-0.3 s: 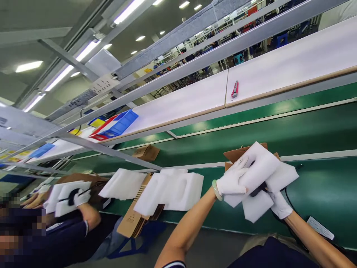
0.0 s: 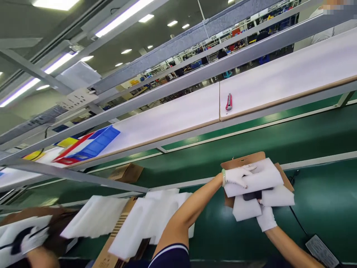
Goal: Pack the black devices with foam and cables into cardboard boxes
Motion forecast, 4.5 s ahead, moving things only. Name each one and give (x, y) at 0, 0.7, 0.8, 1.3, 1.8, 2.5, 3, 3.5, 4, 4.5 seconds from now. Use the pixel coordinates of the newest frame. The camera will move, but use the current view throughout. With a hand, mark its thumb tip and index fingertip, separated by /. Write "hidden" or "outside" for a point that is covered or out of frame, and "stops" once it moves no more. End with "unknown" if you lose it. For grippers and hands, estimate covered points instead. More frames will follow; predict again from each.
black pump device: (254, 195) (238, 172) (234, 169) (234, 192) (242, 215) stops
white foam insert: (255, 177) (251, 177) (247, 174) (249, 192) stops
white foam insert: (267, 206) (250, 200) (244, 194) (241, 203) (256, 219) (232, 246) (232, 246) (251, 222) (262, 218) (274, 215)
open cardboard box: (257, 182) (257, 182) (257, 182) (253, 190) (256, 197) (256, 197) (256, 196) (255, 192) (259, 198) (259, 198)
bundled black cable: hidden hidden hidden (265, 235) (271, 259) (256, 213) (268, 216) (261, 218) (272, 225) (287, 222)
left hand: (251, 191)/(255, 181) (244, 182)/(246, 174) (234, 178)/(233, 174) (230, 197)/(231, 197) (243, 212)/(242, 210) (256, 234)/(254, 222) (255, 225)/(252, 222) (254, 214)/(250, 214) (263, 218)/(259, 210) (274, 220)/(277, 210)

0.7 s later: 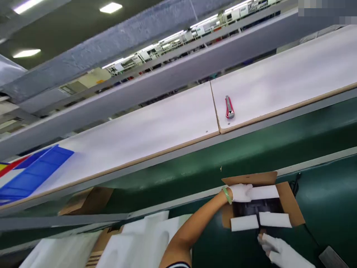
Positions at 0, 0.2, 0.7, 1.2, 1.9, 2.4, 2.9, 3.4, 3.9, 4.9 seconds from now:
black pump device: (258, 207) (250, 202) (249, 227) outside stops
white foam insert: (259, 193) (254, 189) (260, 213) stops
white foam insert: (261, 221) (253, 216) (252, 229) (280, 261) outside outside outside (287, 257) (297, 246) hidden
open cardboard box: (261, 205) (261, 205) (262, 208) (266, 215) (265, 216) (266, 214) (263, 209) (268, 215) (268, 215) (265, 223)
bundled black cable: hidden hidden (282, 262) outside (272, 240) (285, 241) (274, 241) (289, 250) (306, 244) (289, 227)
left hand: (250, 200)/(252, 189) (238, 195)/(236, 190) (234, 218)/(235, 216) (251, 235)/(250, 231) (271, 262)/(265, 245) (268, 250)/(264, 245) (265, 236)/(259, 234) (275, 239)/(269, 229) (288, 240)/(289, 226) (293, 230)/(290, 223)
right hand: (264, 243)/(259, 233) (272, 218)/(265, 204) (268, 222)/(264, 212) outside (278, 250)/(280, 251) (303, 231)/(306, 233) (291, 234)/(279, 224) (304, 253)/(295, 234) (316, 252)/(313, 242) (292, 220)/(291, 215)

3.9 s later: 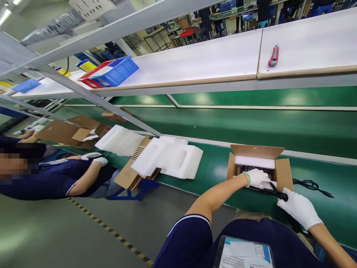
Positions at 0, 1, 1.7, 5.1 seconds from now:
white foam insert: (271, 185) hidden (247, 198) (247, 198)
open cardboard box: (258, 170) (252, 172) (251, 176) (250, 177)
bundled black cable: (277, 193) (270, 180) (272, 182) (261, 173)
left hand: (264, 188)/(269, 183) (272, 185)/(271, 181) (274, 187)/(270, 186) (263, 180)/(259, 179)
right hand: (281, 199)/(283, 196) (275, 176)/(276, 174) (281, 178)/(278, 178) (269, 178)/(269, 177)

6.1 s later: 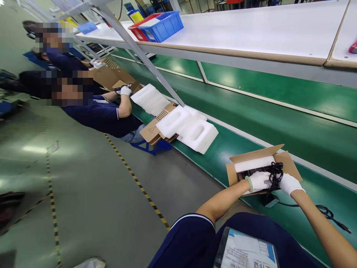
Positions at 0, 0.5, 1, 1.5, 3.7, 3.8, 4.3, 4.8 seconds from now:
open cardboard box: (259, 172) (259, 173) (259, 175) (259, 180) (253, 187) stops
bundled black cable: (276, 174) (274, 175) (271, 178) (270, 182) (258, 181) (254, 182) hidden hidden
black power adapter: (269, 200) (269, 200) (269, 200) (269, 200) (247, 215) (248, 216) (241, 193) (239, 188)
black power cord with plug: (326, 213) (326, 213) (326, 213) (326, 213) (326, 213) (326, 213) (269, 200) (264, 203)
left hand: (271, 187)/(274, 182) (270, 188)/(269, 183) (269, 192)/(267, 188) (269, 197)/(265, 192) (247, 203)/(243, 193) (247, 201)/(243, 192) (230, 180)/(230, 179) (228, 174)/(228, 175)
right hand: (273, 179)/(277, 180) (277, 178)/(277, 179) (277, 180)/(275, 178) (275, 184)/(274, 183) (261, 187)/(261, 183) (258, 184)/(257, 175) (250, 178)/(244, 174) (245, 186)/(244, 186)

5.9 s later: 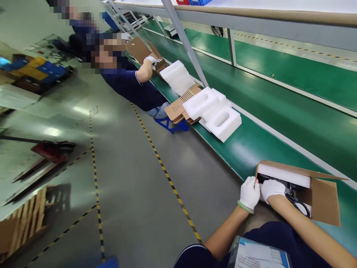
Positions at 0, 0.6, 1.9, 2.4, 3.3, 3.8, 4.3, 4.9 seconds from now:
open cardboard box: (290, 192) (290, 193) (332, 201) (332, 201) (332, 201) (332, 201) (314, 192) (288, 193)
black power adapter: (264, 181) hidden hidden (294, 210) (298, 190) (301, 188) (298, 183) (286, 187)
black power cord with plug: (299, 205) (299, 205) (299, 205) (314, 209) (315, 210) (315, 208) (312, 210) (299, 216)
left hand: (255, 180)/(257, 185) (252, 181)/(253, 185) (284, 188)/(280, 184) (296, 204)/(293, 198) (303, 215)/(310, 202) (307, 208)/(311, 203) (306, 203)/(309, 201) (304, 206)/(300, 201)
right hand: (261, 184)/(265, 189) (260, 184)/(261, 185) (295, 196)/(297, 192) (301, 205)/(298, 201) (322, 205)/(315, 196) (319, 203)/(315, 197) (322, 198)/(321, 198) (306, 189)/(305, 187)

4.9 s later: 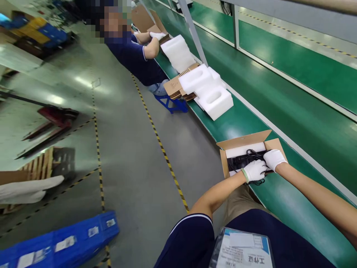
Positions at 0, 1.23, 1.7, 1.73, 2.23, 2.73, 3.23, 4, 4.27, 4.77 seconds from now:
left hand: (265, 174)/(264, 172) (256, 163)/(253, 161) (254, 161)/(252, 161) (254, 161)/(252, 161) (261, 165)/(254, 159) (260, 166)/(256, 159) (263, 169)/(257, 158) (264, 162)/(257, 157) (262, 171)/(258, 159) (262, 171)/(255, 158)

